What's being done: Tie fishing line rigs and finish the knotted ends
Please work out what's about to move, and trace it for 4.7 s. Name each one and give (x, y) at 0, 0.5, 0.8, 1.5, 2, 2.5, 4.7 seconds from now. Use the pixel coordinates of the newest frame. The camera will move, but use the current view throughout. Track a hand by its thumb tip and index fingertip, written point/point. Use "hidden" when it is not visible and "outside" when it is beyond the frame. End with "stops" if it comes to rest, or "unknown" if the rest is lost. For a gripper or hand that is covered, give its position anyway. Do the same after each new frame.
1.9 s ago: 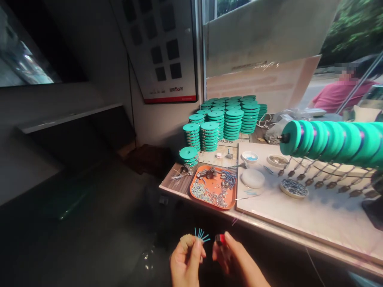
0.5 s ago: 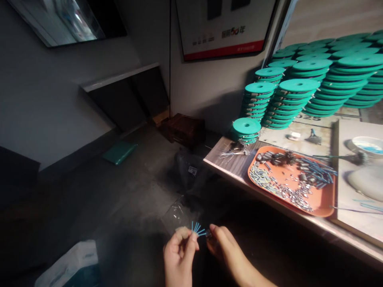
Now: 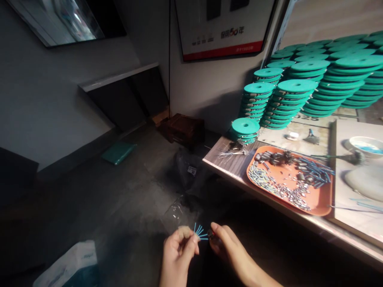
bunch of thin blue tubes: (200, 233) (204, 238) (205, 239) (183, 243) (191, 234) (198, 228) (198, 227)
lighter with red button: (212, 236) (213, 237) (214, 237) (193, 240) (203, 226) (205, 215) hidden
left hand: (198, 233)/(197, 249) (203, 237)/(200, 252) (203, 238)/(200, 254) (182, 241)/(178, 257) (191, 233)/(196, 239) (198, 235)/(201, 233) (196, 229)/(196, 236)
right hand: (213, 223)/(215, 244) (214, 222)/(221, 250) (215, 223)/(221, 250) (191, 224)/(197, 251) (203, 205)/(196, 222) (204, 209)/(199, 211) unknown

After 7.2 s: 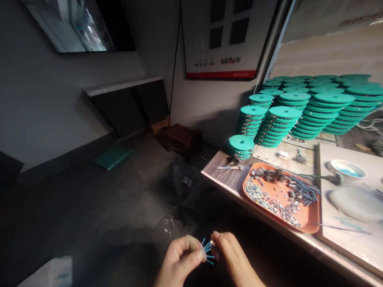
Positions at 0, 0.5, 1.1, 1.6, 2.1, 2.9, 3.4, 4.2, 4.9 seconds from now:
bunch of thin blue tubes: (207, 251) (208, 253) (210, 258) (211, 259) (214, 260) (213, 256) (210, 254) (237, 284) outside
lighter with red button: (214, 246) (214, 246) (213, 245) (217, 240) (217, 243) (219, 242) (217, 245) (240, 256) (290, 253)
left hand: (204, 250)/(203, 260) (205, 252)/(204, 260) (207, 256)/(207, 265) (206, 257)/(204, 263) (209, 258)/(208, 266) (209, 255)/(207, 264) (208, 253)/(206, 263) (237, 283)/outside (275, 274)/(270, 270)
right hand: (215, 231)/(214, 256) (216, 230)/(218, 259) (217, 231)/(216, 256) (220, 227)/(217, 251) (216, 227)/(218, 251) (218, 224)/(222, 250) (216, 229)/(218, 250) (230, 269)/(233, 283) (275, 280)/(277, 281)

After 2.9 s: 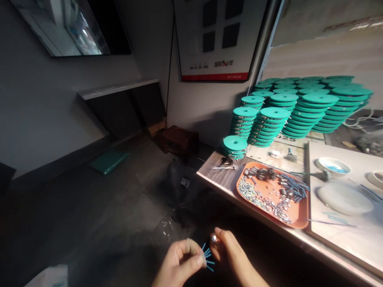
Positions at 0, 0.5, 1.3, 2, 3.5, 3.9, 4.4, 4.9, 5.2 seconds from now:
bunch of thin blue tubes: (208, 257) (205, 255) (230, 284) outside (267, 239) (257, 235) (259, 238) (261, 249) (281, 267)
lighter with red button: (214, 242) (213, 246) (233, 256) (279, 250) (304, 254) (295, 252) (293, 250) (296, 253) (293, 241)
left hand: (204, 256)/(202, 265) (202, 254)/(201, 265) (229, 282)/(235, 286) (265, 271)/(261, 268) (281, 252)/(282, 270) (265, 243)/(268, 266) (264, 245)/(267, 269) (261, 251)/(267, 265) (265, 257)/(276, 272)
right hand: (213, 224)/(217, 251) (211, 230)/(214, 251) (223, 269)/(226, 283) (265, 277)/(267, 278) (273, 243)/(260, 244) (262, 237)/(251, 237) (263, 241)/(253, 238) (261, 243)/(262, 249) (266, 233)/(263, 237)

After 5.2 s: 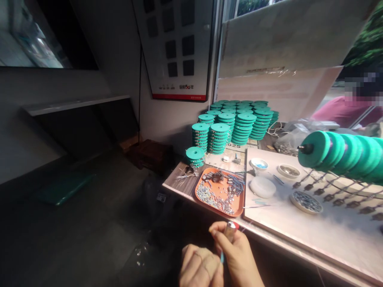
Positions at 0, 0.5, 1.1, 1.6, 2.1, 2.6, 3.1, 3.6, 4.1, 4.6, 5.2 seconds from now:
bunch of thin blue tubes: (222, 257) (208, 247) (206, 244) (204, 241) (203, 239) (202, 238) (204, 243) (207, 245) (203, 240) (212, 247) (200, 239)
lighter with red button: (230, 232) (227, 239) (231, 243) (231, 242) (229, 244) (230, 248) (226, 243) (227, 242) (227, 241) (231, 233) (225, 245)
left hand: (212, 253)/(220, 264) (208, 248)/(211, 263) (212, 246)/(216, 269) (209, 245)/(213, 265) (206, 243)/(209, 260) (204, 242)/(206, 255) (207, 246)/(210, 265) (206, 250)/(213, 258) (204, 243)/(207, 253) (206, 249)/(210, 253) (201, 244)/(203, 254)
right hand: (211, 230)/(212, 235) (208, 242)/(210, 247) (208, 242)/(207, 249) (206, 239)/(204, 245) (205, 239)/(203, 245) (204, 242)/(204, 246) (204, 241)/(204, 244) (208, 244)/(208, 248) (207, 238)/(205, 246) (212, 234)/(212, 240) (202, 240)/(201, 246)

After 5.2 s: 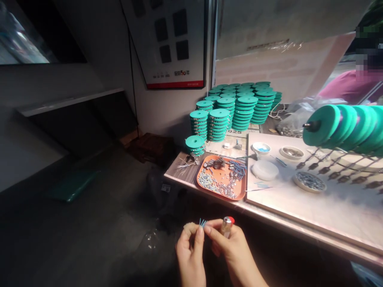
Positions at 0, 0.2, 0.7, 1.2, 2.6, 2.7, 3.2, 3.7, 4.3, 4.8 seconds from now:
bunch of thin blue tubes: (202, 223) (202, 223) (202, 224) (201, 224) (200, 224) (201, 224) (205, 229) (202, 242) (178, 247) (178, 248)
lighter with red button: (227, 227) (228, 229) (227, 226) (227, 228) (226, 228) (226, 228) (230, 225) (209, 236) (186, 241) (184, 242)
left hand: (204, 227)/(206, 236) (203, 227)/(205, 235) (204, 228)/(206, 234) (201, 228)/(204, 233) (201, 226)/(201, 238) (200, 226)/(200, 239) (202, 228)/(202, 238) (200, 240)/(198, 251) (174, 244)/(174, 259) (173, 243)/(173, 260)
right hand: (204, 224)/(204, 230) (204, 226)/(204, 231) (204, 223)/(204, 230) (204, 224)/(203, 231) (204, 224)/(206, 231) (205, 224)/(206, 231) (210, 219)/(212, 227) (208, 222)/(214, 246) (184, 229)/(187, 247) (183, 229)/(189, 252)

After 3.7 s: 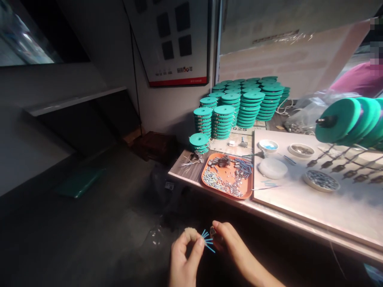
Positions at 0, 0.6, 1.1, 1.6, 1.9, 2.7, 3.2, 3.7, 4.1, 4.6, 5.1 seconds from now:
bunch of thin blue tubes: (208, 240) (183, 245) (183, 245) (170, 251) (169, 251) (170, 251) (171, 253) stops
lighter with red button: (214, 234) (191, 238) (190, 239) (177, 243) (176, 244) (178, 244) stops
left hand: (205, 238)/(203, 249) (179, 241)/(179, 256) (179, 240)/(178, 257) (165, 247)/(164, 265) (165, 248)/(163, 266) (166, 245)/(165, 263) (167, 247)/(167, 264) (169, 247)/(167, 264) (168, 247)/(166, 266) stops
right hand: (213, 220)/(219, 244) (189, 226)/(192, 245) (187, 226)/(194, 249) (175, 231)/(184, 249) (175, 230)/(183, 254) (175, 232)/(185, 256) (177, 231)/(184, 255) (176, 231)/(184, 256) (177, 231)/(184, 257) (176, 231)/(184, 257) (177, 229)/(184, 254)

